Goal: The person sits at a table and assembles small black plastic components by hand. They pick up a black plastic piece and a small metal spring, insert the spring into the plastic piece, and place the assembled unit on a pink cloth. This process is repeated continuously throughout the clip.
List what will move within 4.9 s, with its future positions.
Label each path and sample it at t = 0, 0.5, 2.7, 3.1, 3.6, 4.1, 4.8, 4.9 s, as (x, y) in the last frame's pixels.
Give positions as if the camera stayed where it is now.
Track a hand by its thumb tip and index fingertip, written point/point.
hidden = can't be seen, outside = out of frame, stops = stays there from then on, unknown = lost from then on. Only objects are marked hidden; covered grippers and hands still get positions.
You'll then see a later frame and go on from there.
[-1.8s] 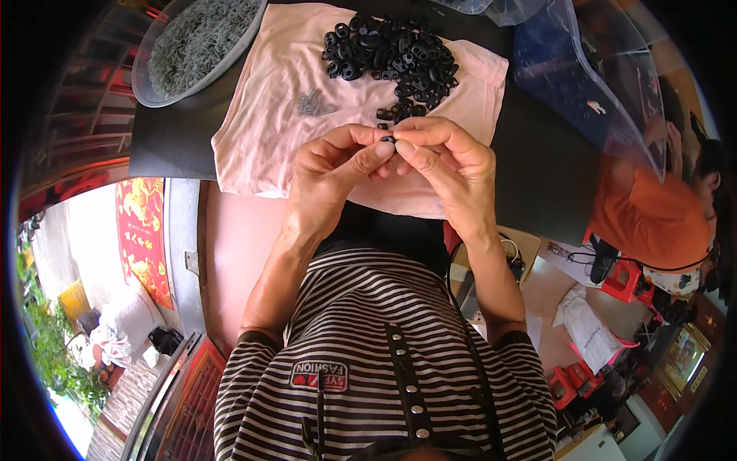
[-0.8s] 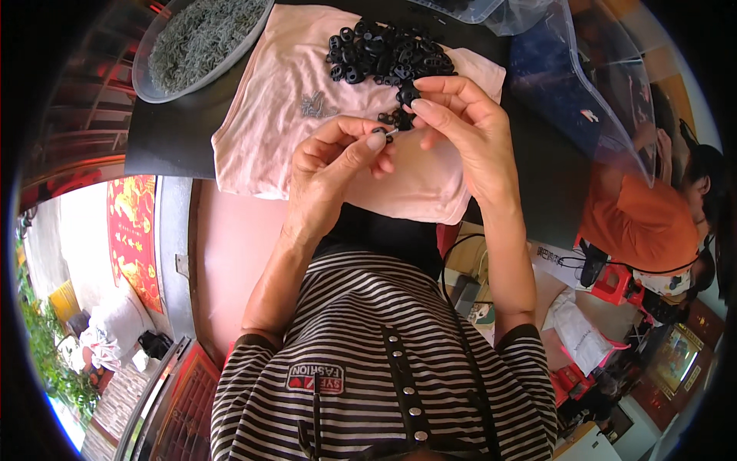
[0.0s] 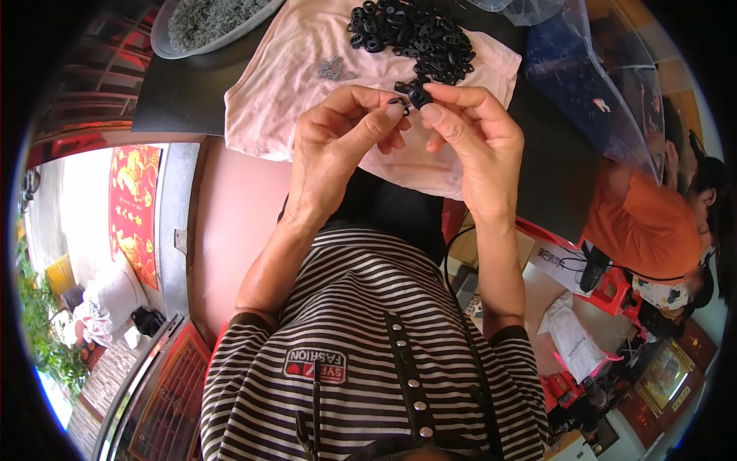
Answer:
small black plastic insert: (398, 105) (402, 103) (417, 120) hidden hidden hidden hidden hidden
black oval plastic shell: (420, 98) (417, 99) (428, 122) (421, 129) (656, 88) hidden hidden hidden
small black plastic insert: (401, 101) (401, 101) (401, 101) (401, 101) (401, 101) (401, 101) (421, 122) (424, 125)
left hand: (393, 109)/(398, 104) (396, 110)/(405, 103) (408, 136)/(413, 107) (403, 136)/(407, 114) (377, 97)/(381, 84) (397, 97)/(403, 80) (402, 109)/(409, 99) (403, 129)/(411, 118)
right hand: (435, 111)/(433, 91) (437, 114)/(432, 95) (429, 142)/(441, 113) (424, 146)/(437, 125) (645, 89)/(659, 89) (644, 89)/(643, 78) (461, 38)/(453, 21) (403, 56)/(398, 47)

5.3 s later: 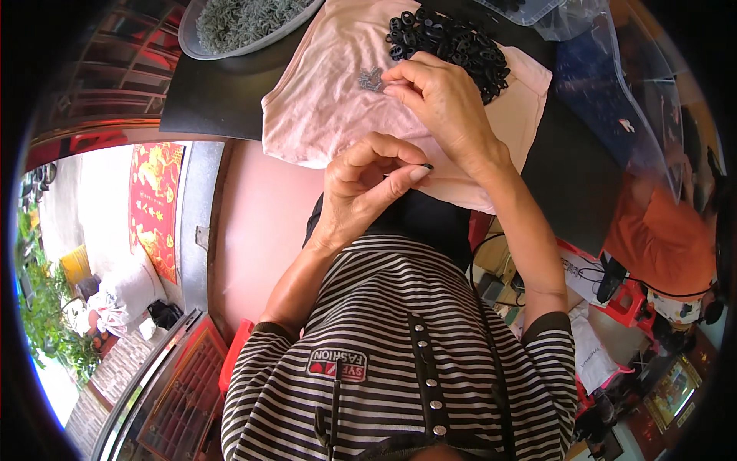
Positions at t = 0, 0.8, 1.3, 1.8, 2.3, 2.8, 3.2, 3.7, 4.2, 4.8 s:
small black plastic insert: (427, 167) (424, 153) (394, 125) hidden hidden hidden hidden hidden (392, 102) (424, 117)
small metal spring: hidden hidden (413, 85) (406, 97) (416, 95) (409, 86) (411, 91) (413, 97) (416, 103) (437, 118)
left hand: (420, 173)/(417, 162) (418, 156)/(424, 140) (390, 131)/(395, 121) (395, 109)/(393, 93) (406, 102)/(406, 105) (397, 91)/(401, 93) (401, 96)/(403, 92) (387, 93)/(386, 87) (385, 111)/(388, 86) (412, 119)/(424, 118)
right hand: (393, 88)/(395, 83) (432, 84)/(434, 82) (426, 91)/(427, 85) (417, 98)/(419, 96) (430, 98)/(422, 98) (424, 92)/(416, 90) (418, 94)/(416, 93) (429, 102)/(430, 94) (435, 110)/(433, 101) (452, 124)/(449, 115)

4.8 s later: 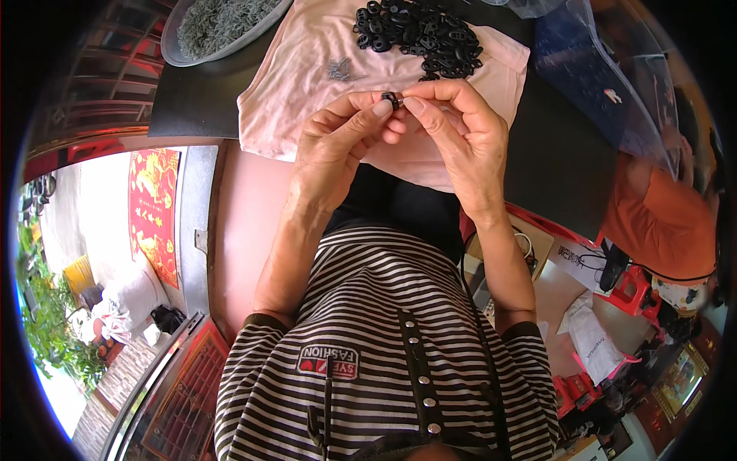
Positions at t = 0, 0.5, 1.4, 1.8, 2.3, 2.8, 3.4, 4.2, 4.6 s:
small black plastic insert: (390, 100) (398, 103) (401, 106) (401, 107) (417, 103) (425, 115) (429, 118) hidden hidden
small metal spring: (401, 99) (406, 104) (413, 111) (413, 108) (430, 105) hidden hidden hidden hidden
black oval plastic shell: hidden hidden (380, 44) (428, 65) (445, 110) (444, 120) (444, 121) (450, 108) (458, 109)
left hand: (377, 103)/(391, 101) (390, 111)/(401, 111) (393, 111)/(404, 107) (392, 110)/(400, 106) (411, 108)/(416, 106) (420, 120)/(425, 114) (419, 126)/(427, 121) (428, 110)/(443, 109) (434, 106)/(453, 100)
right hand: (417, 103)/(414, 95) (419, 112)/(416, 106) (393, 53)/(390, 36) (442, 65)/(431, 58) (455, 120)/(443, 93) (456, 130)/(454, 105) (458, 129)/(451, 111) (456, 123)/(465, 93) (455, 125)/(471, 96)

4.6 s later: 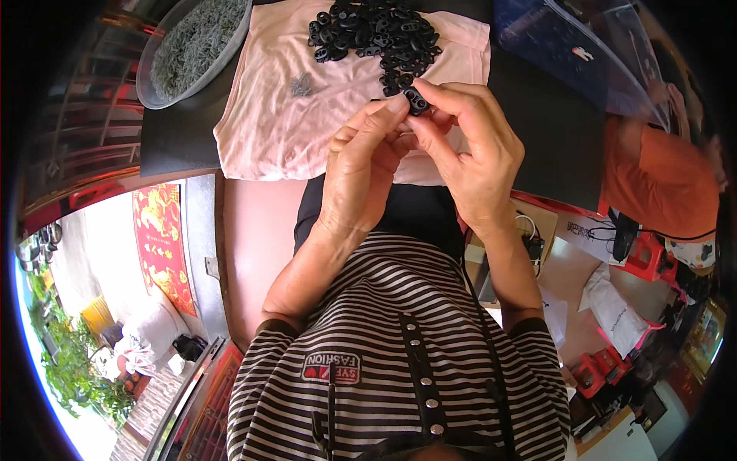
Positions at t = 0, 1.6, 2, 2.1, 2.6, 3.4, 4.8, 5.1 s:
small black plastic insert: (375, 103) (375, 103) (379, 103) (380, 107) (365, 116) (373, 127) (348, 138) (346, 135)
left hand: (390, 103)/(410, 93) (369, 111)/(365, 98) (376, 115)/(373, 101) (375, 119)/(371, 106) (357, 123)/(356, 106) (362, 130)/(366, 122) (357, 149)/(350, 132) (355, 144)/(350, 134)

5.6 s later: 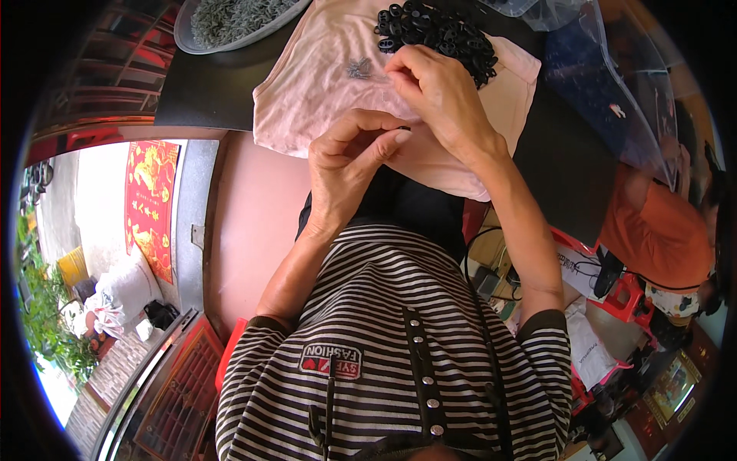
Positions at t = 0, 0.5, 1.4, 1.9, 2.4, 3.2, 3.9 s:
small black plastic insert: (403, 128) (395, 115) (394, 77) (408, 97) (411, 100) (407, 105) (410, 111)
small metal spring: hidden hidden hidden (422, 96) (423, 103) (418, 106) (422, 115)
left hand: (400, 134)/(400, 124) (393, 125)/(394, 112) (389, 84)/(394, 77) (396, 100)/(411, 98) (399, 100)/(412, 104) (395, 104)/(409, 108) (402, 111)/(414, 112)
right hand: (400, 75)/(402, 72) (402, 79)/(402, 77) (412, 84)/(412, 72) (438, 100)/(436, 90) (436, 107)/(437, 95) (444, 92)/(440, 83) (409, 64)/(410, 52)

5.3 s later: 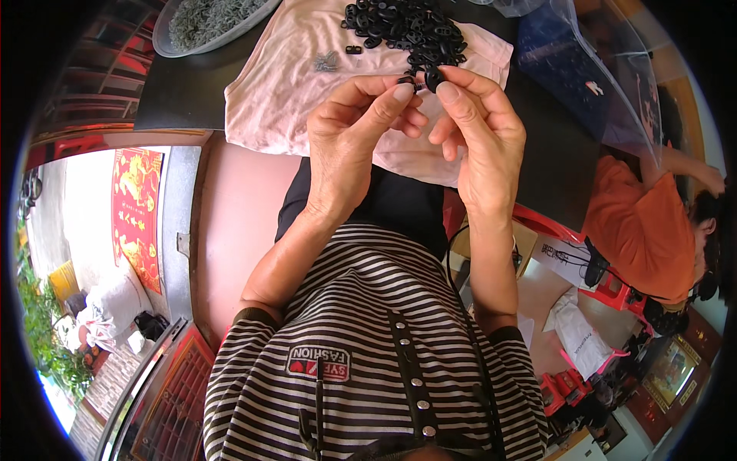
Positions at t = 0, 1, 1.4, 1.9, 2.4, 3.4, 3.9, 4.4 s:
black oval plastic shell: (433, 78) (428, 79) (423, 81) (426, 81) (418, 84) (434, 89) (426, 101) (422, 119)
left hand: (401, 90)/(407, 87) (400, 91)/(404, 80) (399, 92)/(407, 85) (401, 93)/(412, 85) (401, 96)/(409, 90) (408, 95)/(415, 70) (409, 115)/(412, 88) (409, 132)/(411, 111)
right hand: (450, 90)/(444, 76) (439, 90)/(438, 75) (435, 93)/(436, 75) (433, 93)/(438, 73) (428, 100)/(431, 79) (435, 113)/(448, 76) (434, 120)/(438, 93) (432, 134)/(433, 112)

